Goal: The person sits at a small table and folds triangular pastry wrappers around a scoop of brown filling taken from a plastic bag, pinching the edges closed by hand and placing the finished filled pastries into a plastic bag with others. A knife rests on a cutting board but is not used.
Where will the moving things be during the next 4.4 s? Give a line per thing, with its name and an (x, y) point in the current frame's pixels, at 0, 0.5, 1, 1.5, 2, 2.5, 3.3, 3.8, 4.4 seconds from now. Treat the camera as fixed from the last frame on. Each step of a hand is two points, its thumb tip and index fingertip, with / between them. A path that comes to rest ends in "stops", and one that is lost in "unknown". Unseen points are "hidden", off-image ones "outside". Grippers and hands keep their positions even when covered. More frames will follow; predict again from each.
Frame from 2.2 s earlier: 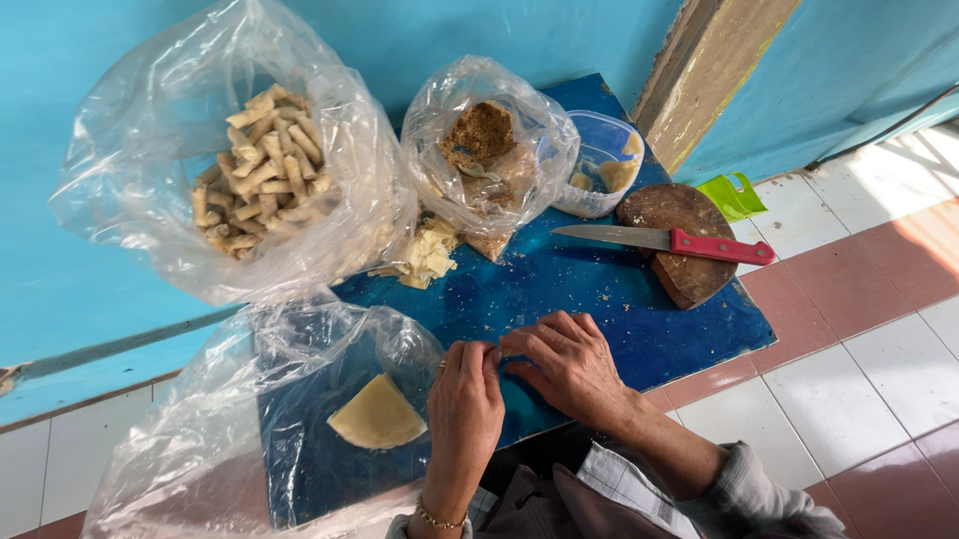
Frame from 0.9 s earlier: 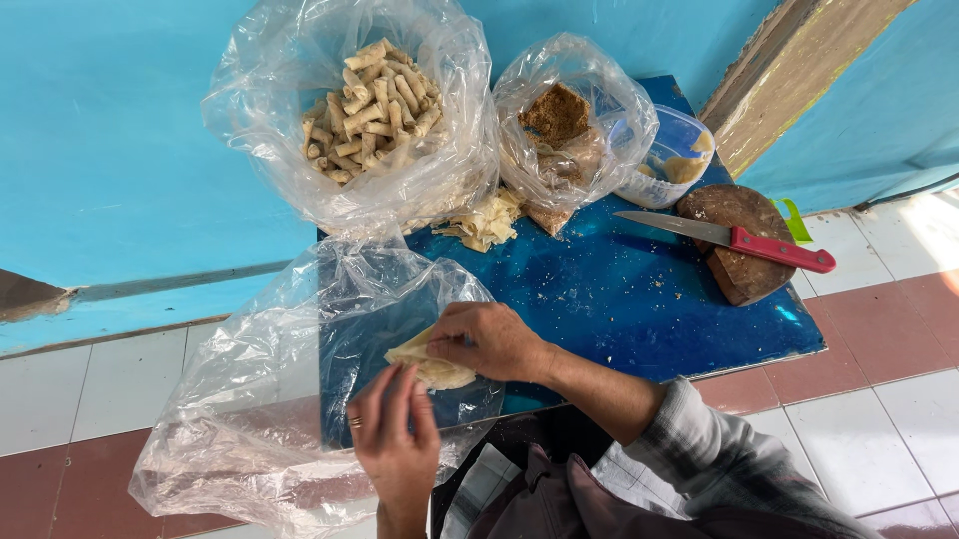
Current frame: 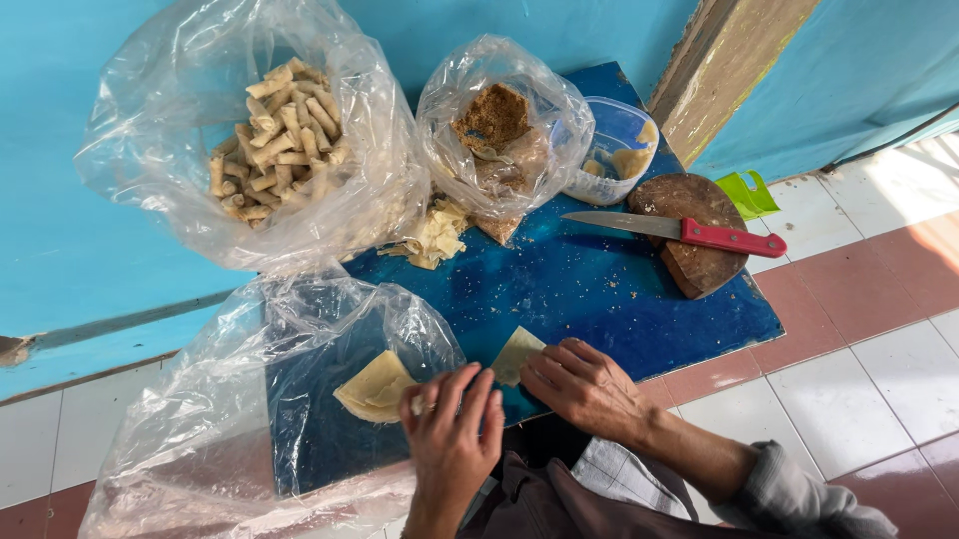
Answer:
triangular pastry wrapper: (517, 356) (531, 359) (533, 356) (531, 356) (531, 364) stops
left hand: (495, 394)/(484, 376) (530, 383)/(517, 357) (534, 379)/(523, 354) (533, 377)/(522, 351) (522, 374)/(517, 356) (519, 372)/(514, 358) (522, 376)/(518, 363) stops
right hand: (547, 393)/(525, 368) (603, 234)/(613, 192) (587, 207)/(586, 189) (605, 196)/(611, 165) (562, 364)/(520, 345) (547, 358)/(511, 345) (534, 179)/(519, 161) (509, 147)/(509, 145) (504, 145)/(493, 149)

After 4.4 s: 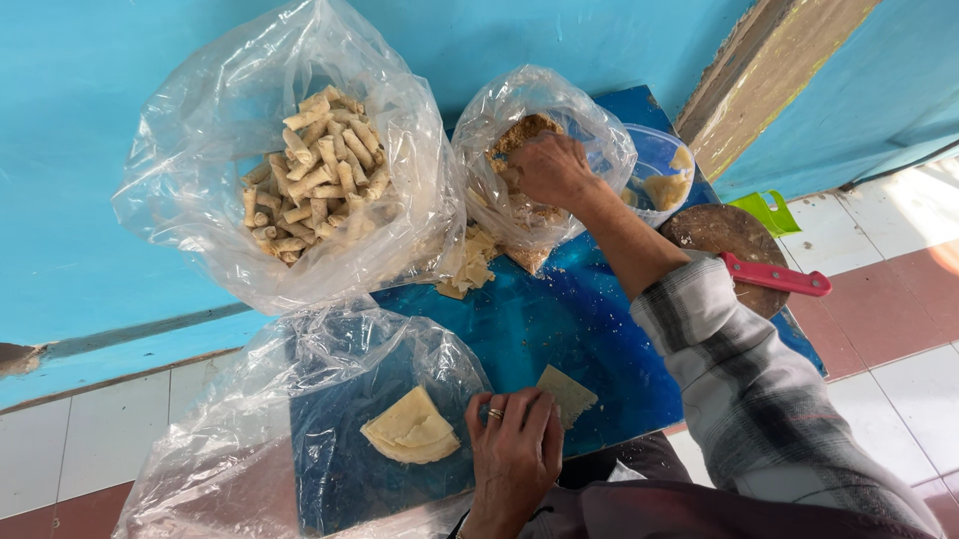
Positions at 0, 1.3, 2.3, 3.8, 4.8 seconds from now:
small pale plastic spoon: (509, 175) (524, 162) (566, 371) (555, 397) (518, 172)
left hand: (555, 413)/(549, 400) (554, 409)/(549, 399) (542, 424)/(531, 400) (530, 429)/(517, 402) (525, 413)/(522, 410)
right hand: (529, 167)/(518, 170) (549, 163)/(546, 167) (590, 369)/(583, 355) (596, 416)/(570, 386) (588, 374)/(592, 362)

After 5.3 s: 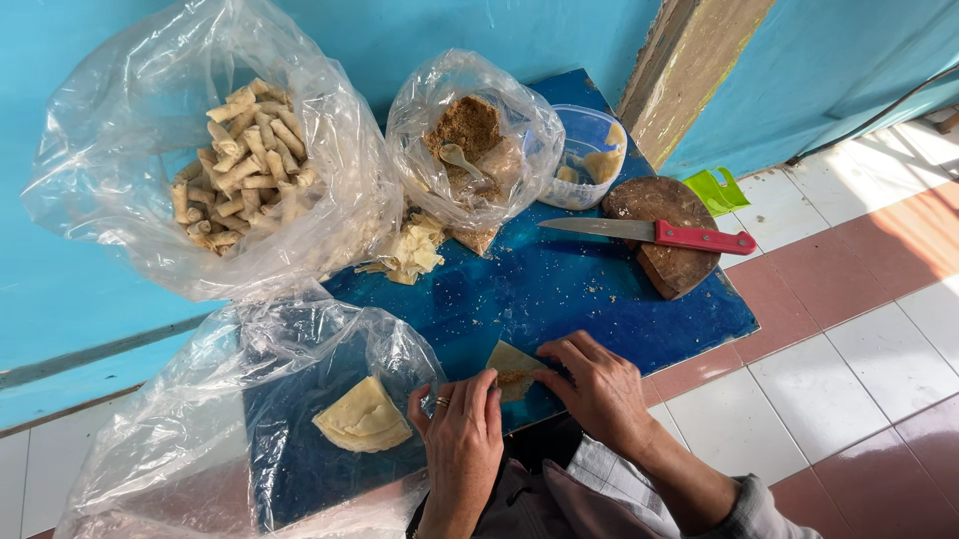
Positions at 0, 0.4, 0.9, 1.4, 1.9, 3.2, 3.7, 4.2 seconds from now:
right hand: (539, 373)/(546, 354) (534, 374)/(540, 366) (524, 411)/(517, 374) (505, 374)/(509, 360) (509, 379)/(507, 367) (515, 391)/(512, 378) (515, 390)/(512, 373) (520, 381)/(510, 354)

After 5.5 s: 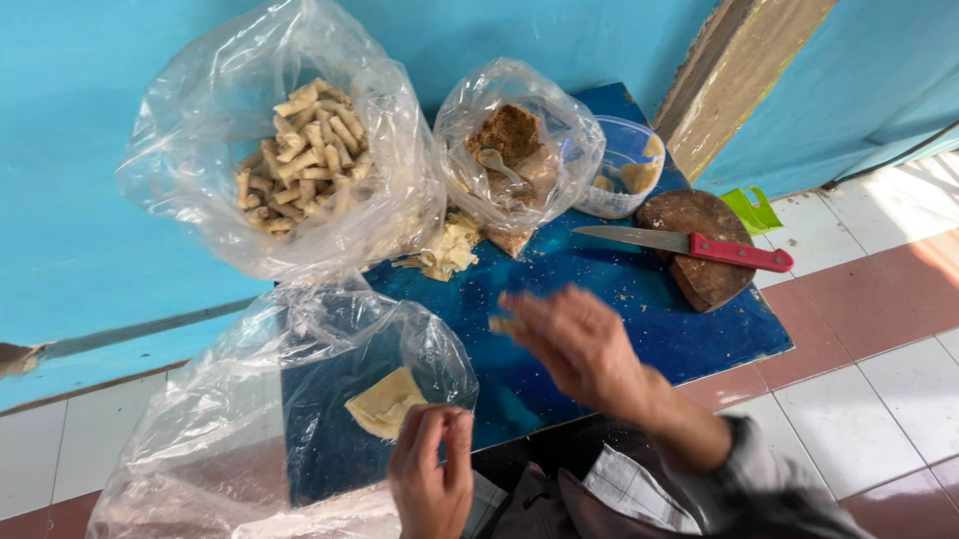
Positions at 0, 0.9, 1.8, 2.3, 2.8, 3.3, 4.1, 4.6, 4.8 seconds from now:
triangular pastry wrapper: (385, 404) (397, 400) (381, 368) (417, 325) (530, 327) (503, 355) (443, 238) hidden hidden
left hand: (463, 413)/(460, 418) (384, 426)/(371, 414) (383, 387)/(373, 383) (400, 339)/(395, 330) (504, 336)/(504, 329) (506, 350)/(496, 349) (432, 260)/(444, 228) (357, 374)/(360, 360) (368, 415)/(367, 404)
right hand: (514, 338)/(504, 311) (407, 383)/(402, 371) (348, 343)/(343, 334) (428, 289)/(418, 284) (567, 297)/(563, 293) (508, 352)/(501, 338) (450, 222)/(437, 203) (414, 433)/(409, 397) (409, 407)/(402, 397)

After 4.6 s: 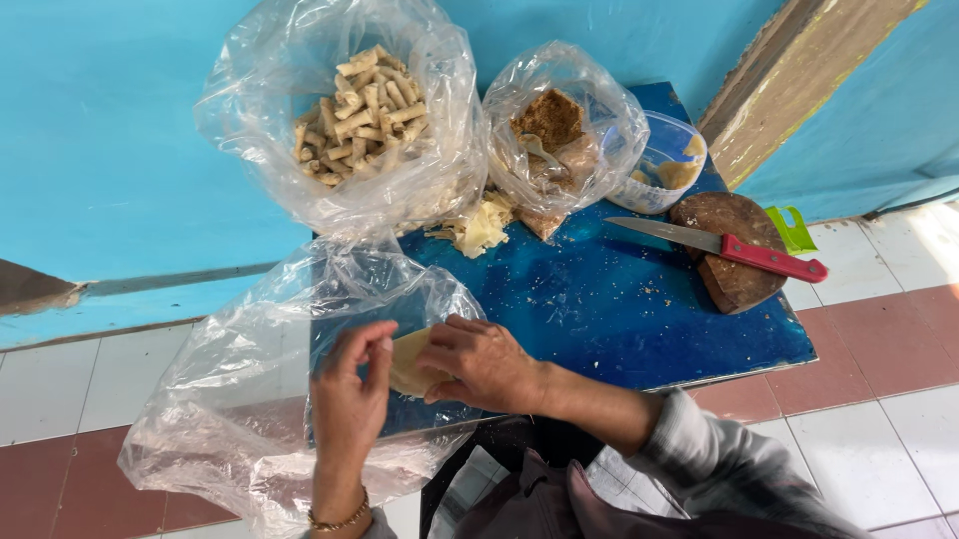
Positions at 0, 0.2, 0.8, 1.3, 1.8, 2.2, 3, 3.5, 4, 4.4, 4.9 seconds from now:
triangular pastry wrapper: (412, 361) (410, 356) (410, 358) (409, 358) (420, 356) (539, 274) (553, 356) stops
left hand: (385, 336)/(389, 323) (391, 377)/(390, 367) (419, 394)/(412, 379) (421, 396)/(415, 378) (429, 400)/(421, 383) (420, 393)/(412, 376) (542, 392)/(538, 372) stops
right hand: (433, 400)/(431, 365) (430, 375)/(425, 364) (438, 370)/(433, 361) (434, 368)/(431, 362) (432, 331)/(432, 326) (552, 280)/(544, 272) (642, 245)/(652, 198) (647, 218)/(641, 198) (589, 348)/(552, 332) (589, 352)/(556, 318) (589, 340)/(553, 316)

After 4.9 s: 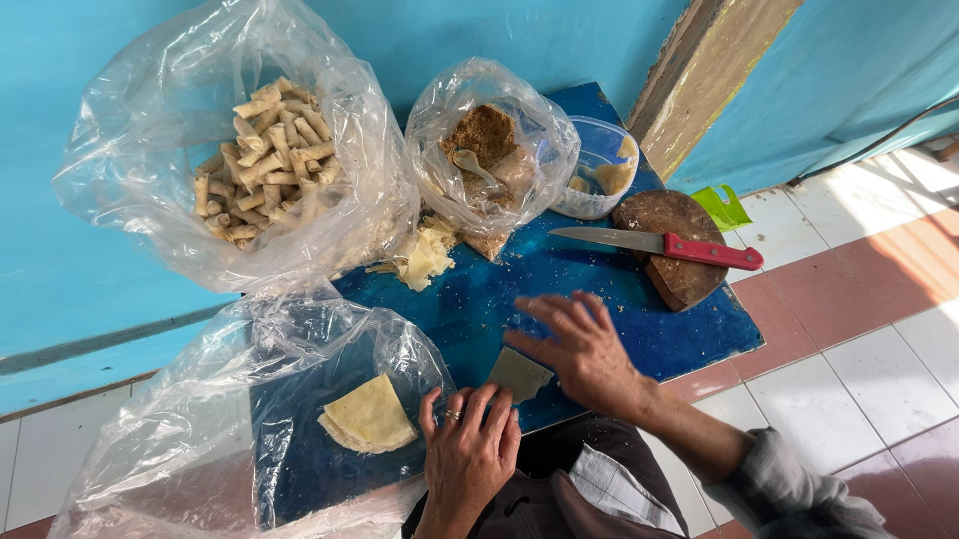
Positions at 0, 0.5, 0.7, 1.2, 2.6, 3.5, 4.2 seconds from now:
small pale plastic spoon: (470, 163) (470, 163) (470, 163) hidden (526, 347) (523, 368) (517, 275)
left hand: (512, 414)/(504, 394) (511, 416)/(506, 395) (512, 419)/(507, 397) (519, 421)/(509, 399) (493, 395)/(490, 374) (499, 392)/(487, 356) (497, 410)/(478, 393)
right hand: (549, 352)/(509, 334) (564, 376)/(534, 372) (538, 216)/(523, 200) (488, 150)/(486, 146) (558, 337)/(556, 330) (564, 381)/(545, 352) (559, 277)/(546, 269)

